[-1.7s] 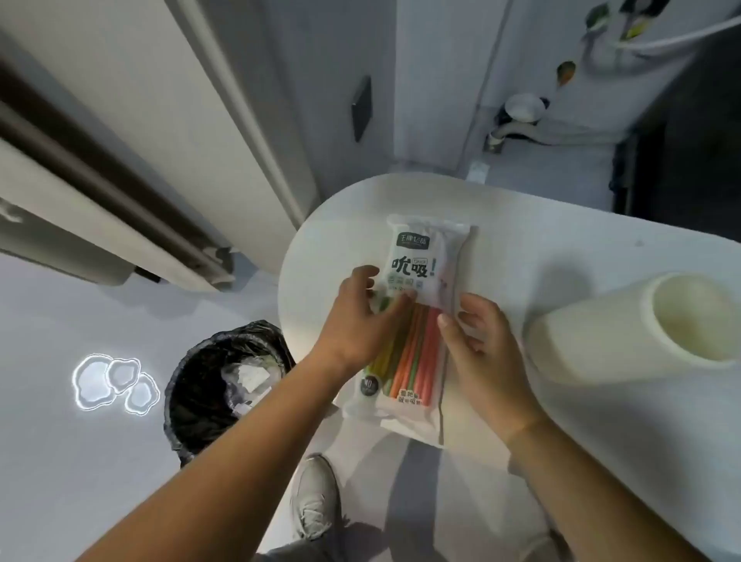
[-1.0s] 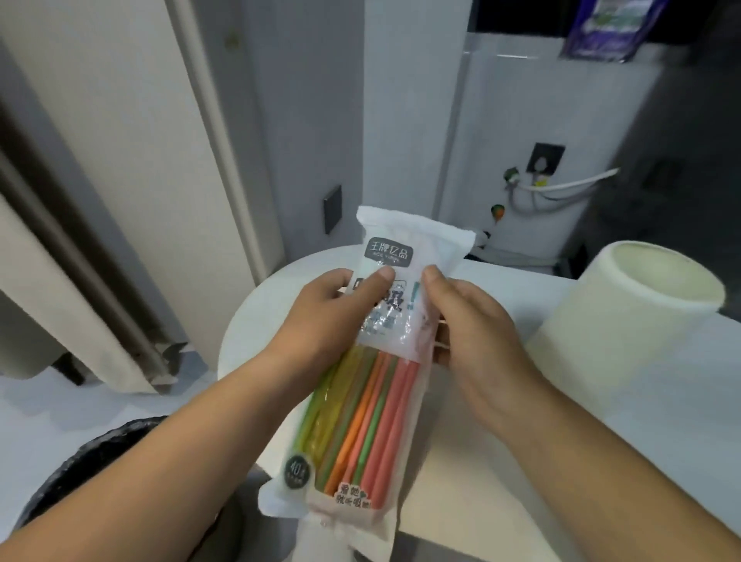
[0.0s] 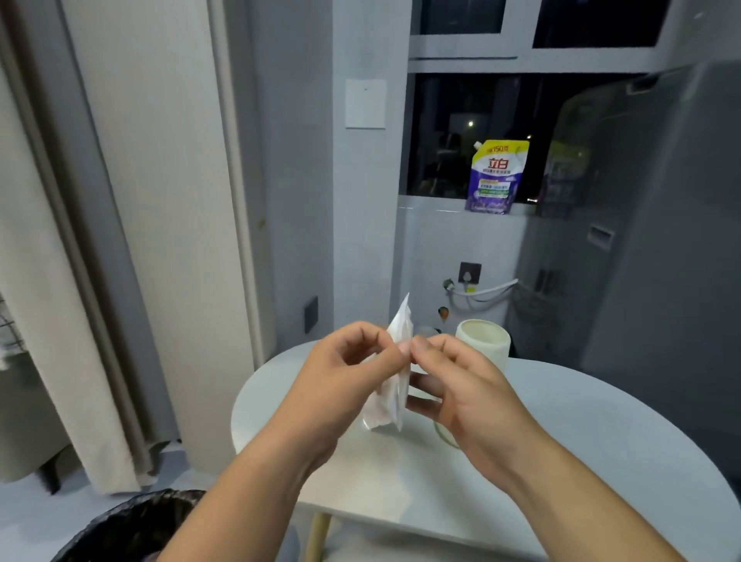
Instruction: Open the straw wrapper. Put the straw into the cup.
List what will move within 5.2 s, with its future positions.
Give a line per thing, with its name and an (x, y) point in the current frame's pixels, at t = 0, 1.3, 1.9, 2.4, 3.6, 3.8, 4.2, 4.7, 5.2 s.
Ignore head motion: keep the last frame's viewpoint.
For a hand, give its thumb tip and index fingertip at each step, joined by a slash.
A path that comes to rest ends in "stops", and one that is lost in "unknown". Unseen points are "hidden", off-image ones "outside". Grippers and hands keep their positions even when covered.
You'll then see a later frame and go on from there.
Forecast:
plastic straw packet: (391, 371) (385, 391) (390, 387) (394, 369) (322, 326) (302, 346) (301, 356) (312, 361) (312, 357)
pair of yellow straws: hidden hidden hidden hidden hidden (425, 366) (430, 364) (448, 359) (478, 337)
left hand: (419, 348)/(395, 365) (400, 373)/(400, 379) (384, 370)/(389, 385) (355, 344)/(381, 378) (371, 322)/(365, 326) (345, 325)/(346, 329) (343, 332)/(342, 335) (346, 334)/(350, 336) (345, 327)/(350, 328)
right hand: (411, 339)/(404, 364) (401, 365)/(392, 386) (408, 367)/(417, 377) (438, 348)/(439, 361) (452, 361)/(420, 377) (442, 350)/(437, 379) (457, 349)/(456, 369) (465, 347)/(462, 358) (503, 322)/(505, 333)

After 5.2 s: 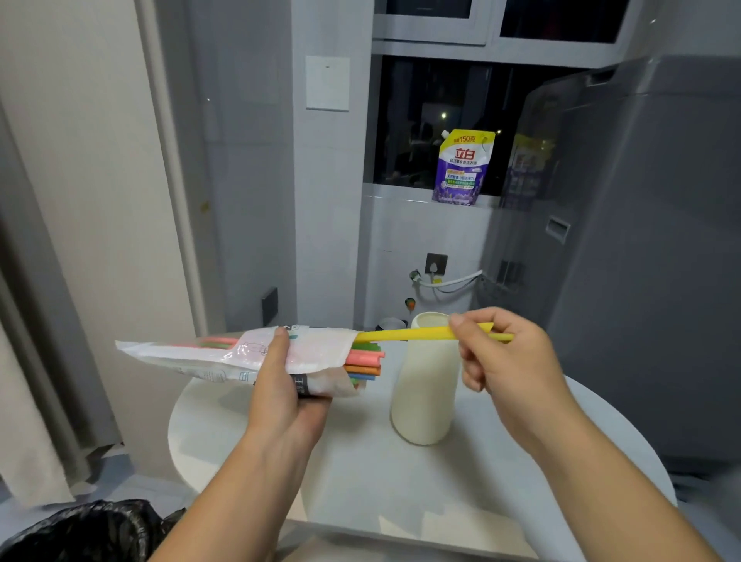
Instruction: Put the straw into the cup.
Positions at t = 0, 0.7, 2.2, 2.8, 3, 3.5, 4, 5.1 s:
plastic straw packet: (249, 357) (240, 351) (257, 355) (231, 352) (220, 353) (205, 354) (214, 356) (239, 351)
pair of yellow straws: (426, 334) (527, 324) (463, 334) (464, 334) (488, 328) (534, 323) (546, 321) (443, 321)
left hand: (289, 324)/(297, 324) (285, 316)/(289, 318) (317, 327)/(315, 326) (302, 330)/(296, 324) (294, 328)/(287, 324) (280, 326)/(275, 322) (286, 330)/(283, 328) (308, 328)/(300, 320)
right hand: (452, 318)/(453, 330) (583, 312)/(589, 323) (523, 320)/(519, 328) (545, 322)/(544, 330) (565, 318)/(570, 328) (611, 317)/(612, 321) (592, 292)/(597, 304) (495, 280)/(472, 334)

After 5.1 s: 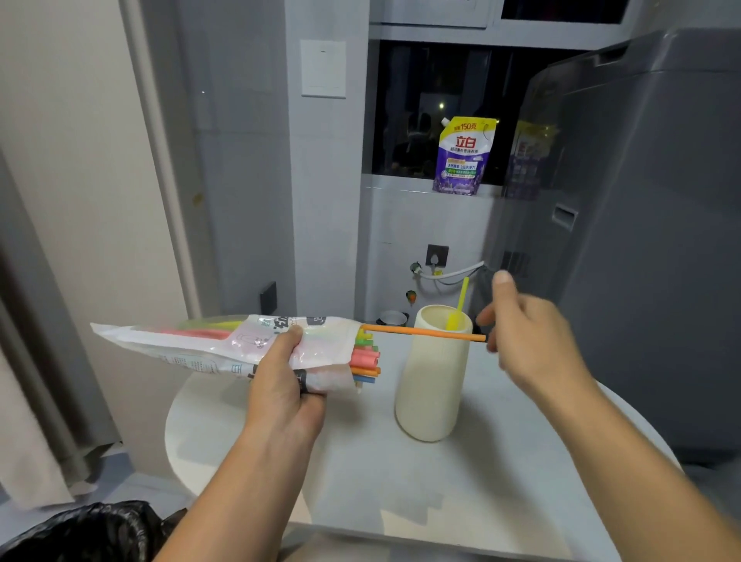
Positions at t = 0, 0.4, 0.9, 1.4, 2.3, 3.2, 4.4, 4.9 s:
plastic straw packet: (235, 348) (264, 314) (278, 306) (270, 355) (255, 363) (238, 372) (268, 364) (268, 356)
bunch of yellow and orange straws: hidden hidden hidden (419, 363) (436, 350) (462, 317) (537, 292) (461, 316)
left hand: (307, 322)/(299, 314) (340, 317)/(320, 305) (361, 321)/(335, 310) (338, 340)/(332, 335) (321, 327)/(321, 330) (295, 337)/(302, 335) (327, 343)/(336, 353) unknown
right hand: (505, 268)/(481, 326) (477, 335)/(431, 378) (442, 354)/(414, 397) (443, 341)/(437, 388) (443, 338)/(443, 347) (516, 284)/(500, 304) (561, 251)/(563, 292) (454, 274)/(463, 291)

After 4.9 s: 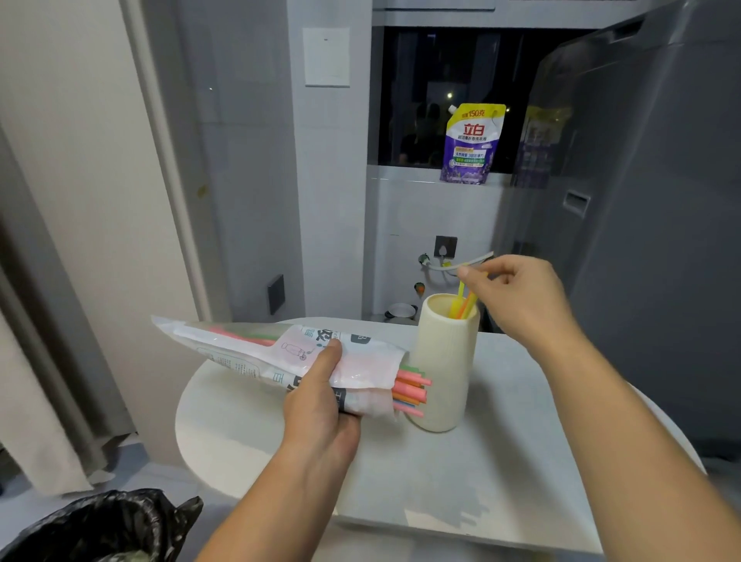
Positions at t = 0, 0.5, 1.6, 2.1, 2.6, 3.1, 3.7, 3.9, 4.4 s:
plastic straw packet: (273, 347) (272, 337) (265, 348) (263, 348) (259, 352) (257, 358) (277, 359) (281, 359) (265, 364)
bunch of green, pink and orange straws: hidden hidden (414, 354) (416, 354) (417, 358) (426, 346) (454, 357) (457, 350) (476, 328)
right hand: (461, 262)/(471, 280) (446, 309)/(434, 359) (425, 341)/(428, 369) (435, 333)/(443, 365) (425, 338)/(424, 356) (438, 321)/(439, 338) (432, 318)/(420, 322) (444, 315)/(421, 335) (486, 291)/(454, 315)

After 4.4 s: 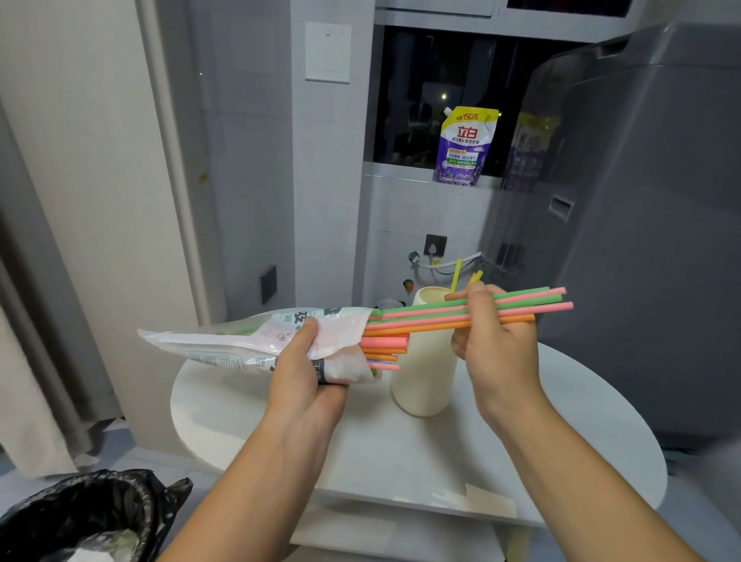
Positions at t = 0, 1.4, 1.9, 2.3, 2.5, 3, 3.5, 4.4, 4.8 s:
plastic straw packet: (264, 346) (251, 344) (273, 348) (283, 351) (284, 349) (280, 348) (274, 337) (274, 338) (256, 340)
bunch of green, pink and orange straws: (465, 313) (575, 264) (545, 270) (497, 262) (477, 268) (454, 289) stops
bunch of pink, red and green straws: hidden (371, 343) (390, 360) (399, 367) (400, 368) (399, 364) (403, 352) (419, 338) (428, 319)
bunch of orange straws: hidden hidden hidden hidden hidden hidden hidden (399, 360) (376, 347)
left hand: (319, 316)/(318, 315) (308, 319)/(312, 317) (328, 324)/(328, 326) (333, 330)/(338, 335) (338, 327)/(334, 335) (333, 328)/(336, 331) (333, 312)/(337, 314) (327, 313)/(337, 316) (312, 306)/(329, 320)
right hand: (474, 283)/(446, 302) (606, 231)/(575, 247) (565, 239)/(546, 266) (485, 236)/(495, 269) (458, 252)/(462, 270) (478, 250)/(489, 260) (387, 342)/(392, 354) (418, 323)/(411, 332) (453, 294)/(454, 316)

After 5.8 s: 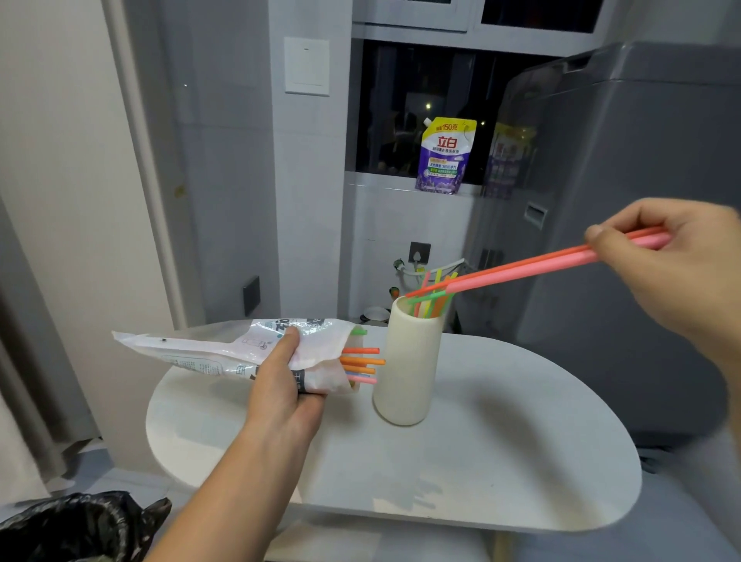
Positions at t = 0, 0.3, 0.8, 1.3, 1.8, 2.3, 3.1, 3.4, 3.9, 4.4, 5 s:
plastic straw packet: (241, 352) (249, 355) (256, 358) (255, 358) (256, 358) (254, 342) (234, 349) (241, 352) (248, 354) (238, 356) (250, 361)
bunch of pink, red and green straws: (536, 267) (515, 273) (463, 277) (463, 256) (427, 295) stops
bunch of orange straws: (362, 360) (367, 367) (373, 374) (373, 374) (375, 376) (376, 374) (379, 356) (387, 352) (405, 331) (443, 296) (531, 244)
left hand: (302, 318)/(308, 333) (298, 334)/(317, 342) (306, 333)/(333, 343) (312, 325)/(325, 341) (305, 336)/(330, 346) (312, 325)/(312, 321) (301, 311)/(294, 325) (300, 325)/(317, 335) (309, 327)/(336, 340) (299, 327)/(320, 331) (309, 336)/(329, 341)
right hand: (589, 224)/(587, 241) (555, 234)/(560, 251) (472, 228)/(485, 242) (487, 201)/(497, 215) (437, 255)/(449, 248) (384, 341)/(385, 382) (389, 351)/(384, 362) (392, 343)/(389, 352) (414, 315)/(401, 339) (495, 253)/(477, 272) (580, 190)/(561, 214)

